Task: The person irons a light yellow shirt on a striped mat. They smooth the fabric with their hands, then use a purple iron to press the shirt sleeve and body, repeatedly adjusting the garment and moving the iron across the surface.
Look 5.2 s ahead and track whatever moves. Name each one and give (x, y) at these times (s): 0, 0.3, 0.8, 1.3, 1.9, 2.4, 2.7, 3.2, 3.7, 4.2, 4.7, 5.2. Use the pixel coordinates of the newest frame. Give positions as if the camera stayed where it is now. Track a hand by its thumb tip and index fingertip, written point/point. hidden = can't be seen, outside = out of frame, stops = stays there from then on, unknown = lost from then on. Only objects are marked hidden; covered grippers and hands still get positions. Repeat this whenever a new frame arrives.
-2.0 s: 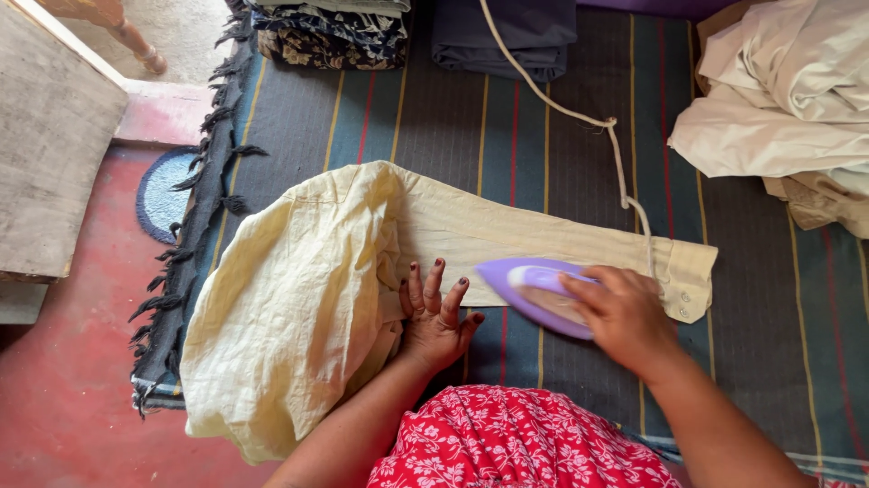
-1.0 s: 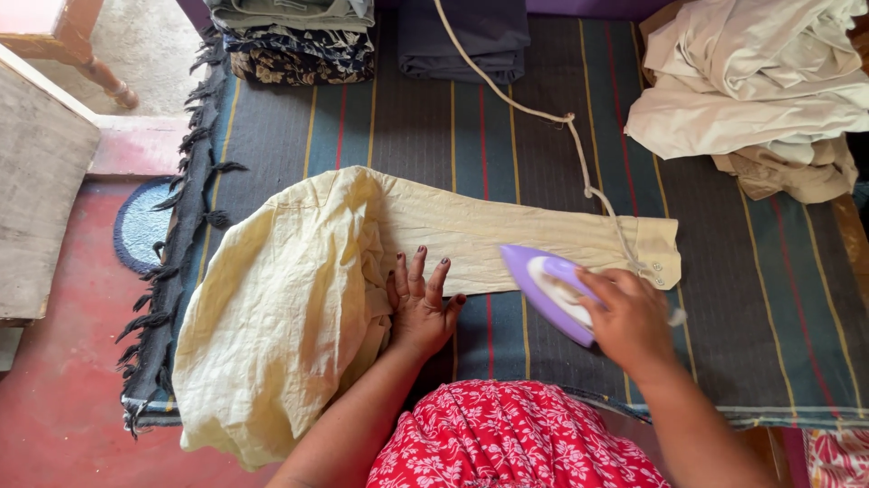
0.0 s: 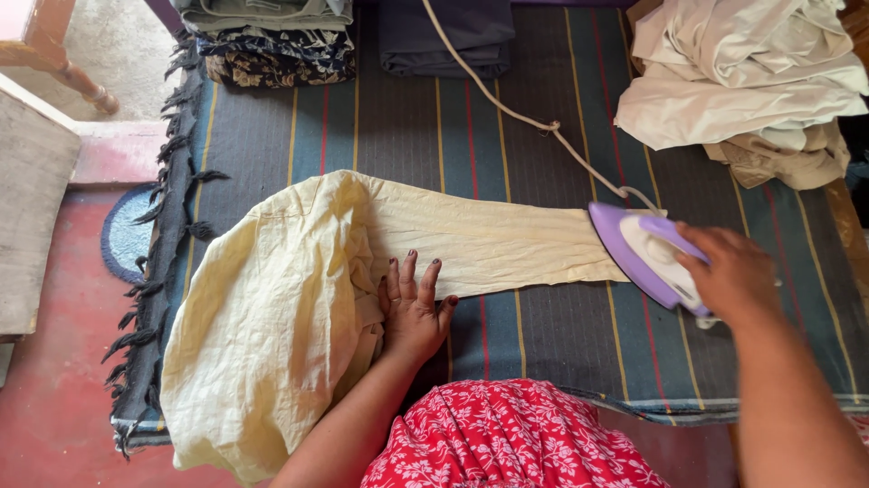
purple iron: (649, 256) (691, 257) (623, 243) (686, 231) (600, 219) (648, 222) (604, 227) (575, 237) (590, 223) (597, 297) (579, 247) (543, 258)
right hand: (680, 256)/(683, 227) (738, 256)/(731, 234) (667, 223)/(653, 211) (730, 230)/(726, 208) (645, 206)/(629, 194) (698, 215)/(685, 196) (645, 216)/(630, 197) (613, 234)/(601, 211) (605, 221)/(610, 190) (605, 295)/(635, 266) (582, 237)/(612, 211) (540, 254)/(565, 222)

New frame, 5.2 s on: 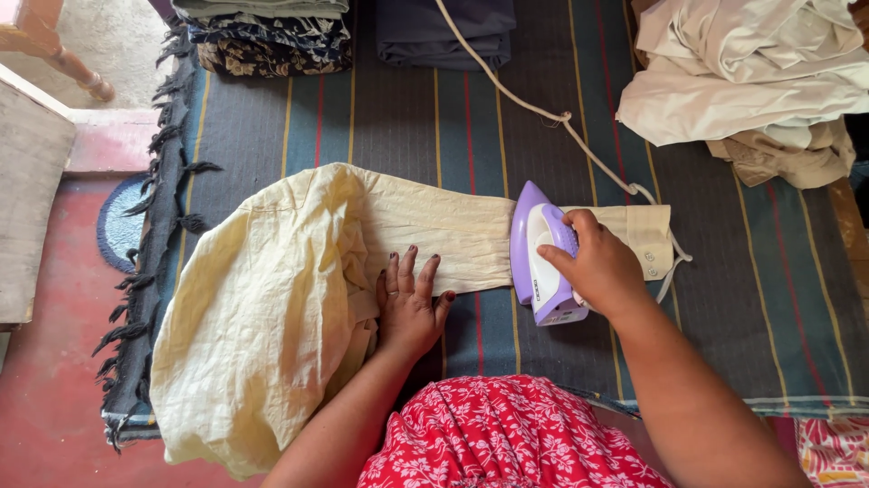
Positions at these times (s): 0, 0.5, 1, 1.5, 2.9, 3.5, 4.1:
purple iron: (546, 255) (548, 252) (553, 250) (547, 248) (387, 240) (443, 276) (500, 278)
light yellow shirt: (312, 278) (315, 275) (316, 272) (316, 272) (295, 280) (302, 281) (306, 284)
left hand: (451, 293)/(435, 257) (455, 281)/(438, 243) (555, 258)/(542, 227) (577, 255)/(567, 209) (384, 233)/(368, 194) (448, 282)/(453, 235) (520, 278)/(530, 236)
right hand: (544, 251)/(570, 219) (673, 257)/(689, 238) (672, 240)/(678, 235) (650, 263)/(679, 244) (587, 272)/(612, 241) stops

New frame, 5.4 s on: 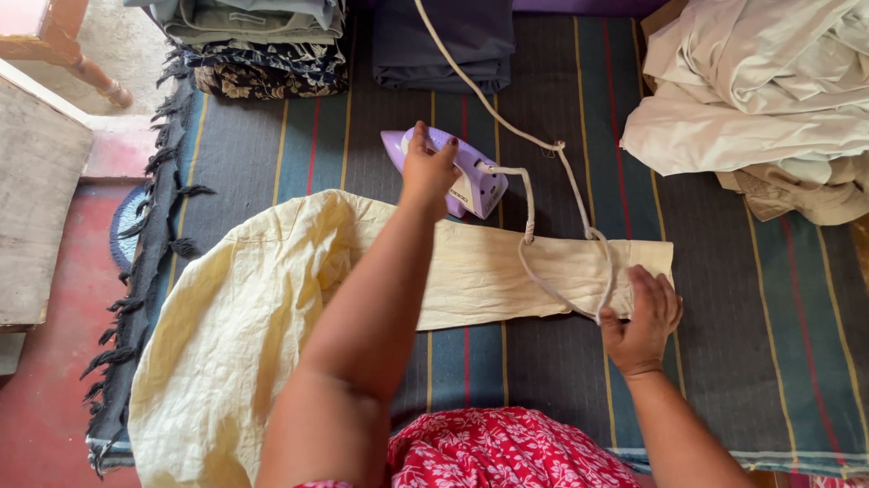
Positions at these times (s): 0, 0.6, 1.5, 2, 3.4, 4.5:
purple iron: (445, 171) (454, 177) (438, 172) (511, 137) stops
light yellow shirt: (292, 305) (330, 294) (335, 294) (335, 297) (241, 122) (254, 255)
left hand: (453, 138)/(423, 123) (343, 205)/(330, 180) (339, 217)/(327, 198) (327, 207)/(324, 195) (237, 84)/outside (329, 350)/(320, 300)
right hand: (598, 307)/(631, 273) (610, 290)/(615, 274) (451, 190)/(452, 142) (542, 180)/(540, 155) (742, 136)/(745, 118) (680, 302)/(690, 290)

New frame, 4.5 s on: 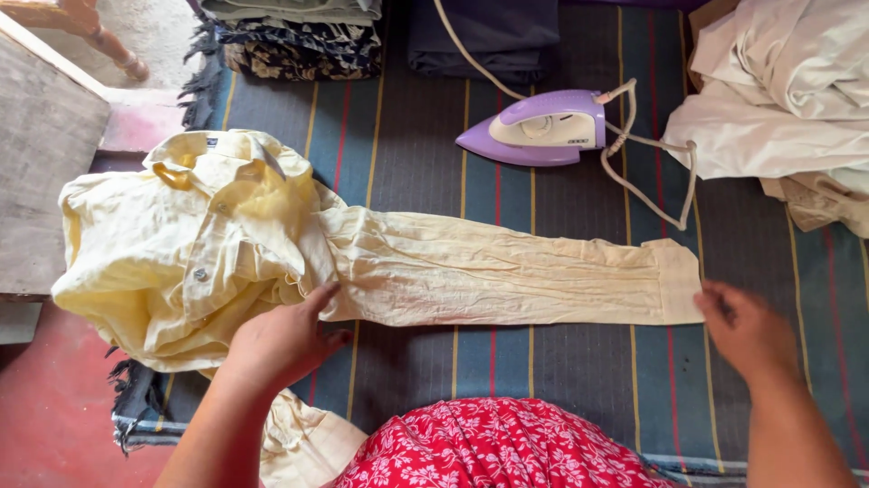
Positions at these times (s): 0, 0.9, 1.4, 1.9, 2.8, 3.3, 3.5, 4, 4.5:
light yellow shirt: (265, 244) (255, 233) (267, 174) (261, 177) (286, 220) (282, 218) (275, 215) (281, 211) (281, 210)
left hand: (341, 341)/(331, 290) (329, 215)/(327, 202) (316, 185)/(314, 173) (351, 170)/(326, 184) (317, 321)/(306, 304) (401, 200)/(395, 174) (381, 191)/(382, 191) (381, 179)/(383, 181) (378, 181)/(374, 184)
right hand: (696, 299)/(705, 287) (652, 276)/(696, 255) (640, 280)/(675, 256) (637, 278)/(657, 276) (677, 299)/(694, 295) (672, 263)/(684, 264) (682, 260)/(694, 262) (608, 273)/(616, 257) (617, 269)/(633, 245)

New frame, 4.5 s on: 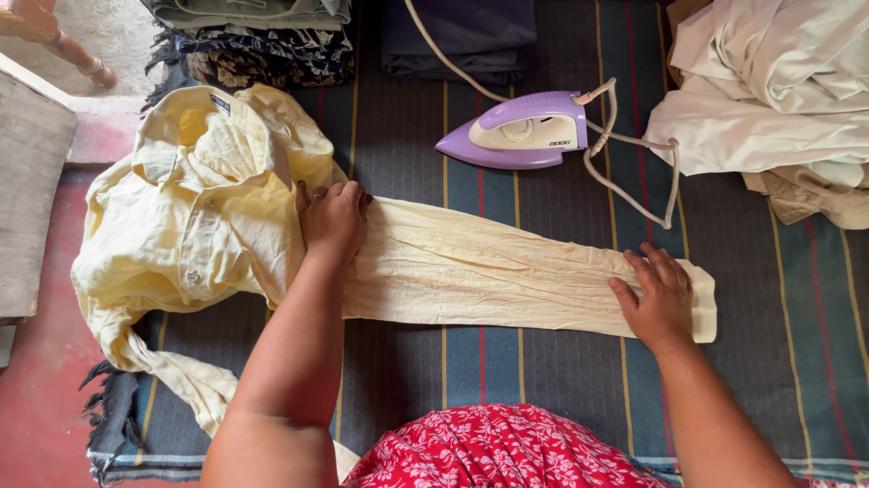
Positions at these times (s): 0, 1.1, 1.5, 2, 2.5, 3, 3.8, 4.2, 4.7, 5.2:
purple iron: (519, 130) (519, 130) (519, 130) (519, 130) (519, 130) (508, 138) (578, 297) (548, 236) (574, 330) (537, 262)
light yellow shirt: (265, 228) (285, 236) (283, 236) (280, 233) (278, 237) (278, 240) (281, 228) (293, 222) (290, 225) (291, 230)
left hand: (364, 194)/(360, 197) (483, 331)/(483, 325) (493, 317)/(498, 268) (453, 292)/(421, 223) (450, 268)/(419, 216) (480, 304)/(464, 249) (462, 332)/(460, 308) (459, 329)/(461, 315) (448, 315)/(457, 305) (446, 315)/(454, 308)
right hand: (611, 280)/(627, 254) (574, 264)/(582, 255) (562, 284)/(578, 247) (592, 295)/(618, 249) (583, 237)/(607, 192) (521, 129)/(523, 87) (604, 311)/(615, 274) (563, 232)/(574, 194) (586, 333)/(599, 295) (545, 251)/(559, 215)

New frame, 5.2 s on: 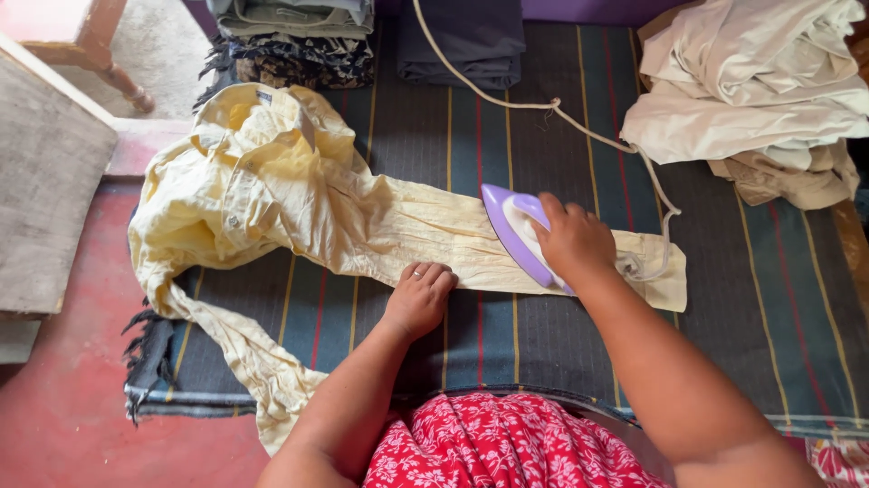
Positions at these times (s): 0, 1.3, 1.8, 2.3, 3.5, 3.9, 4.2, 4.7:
purple iron: (527, 237) (490, 238) (530, 284) (569, 250) (544, 279) (535, 245) (521, 240) (462, 214)
light yellow shirt: (306, 207) (305, 209) (297, 206) (307, 211) (310, 195) (299, 199) (292, 204) (280, 211)
left hand: (445, 288)/(452, 281) (472, 363)/(467, 300) (471, 347)/(464, 300) (468, 335)/(463, 297) (489, 196)/(489, 196) (471, 203)/(462, 197) (422, 191)/(416, 190) (377, 182)/(377, 180)
right hand: (533, 226)/(544, 194) (499, 230)/(502, 200) (544, 282)/(551, 251) (579, 244)/(588, 213) (560, 281)/(562, 256) (545, 243)/(556, 219) (528, 236)/(538, 212) (466, 204)/(472, 180)

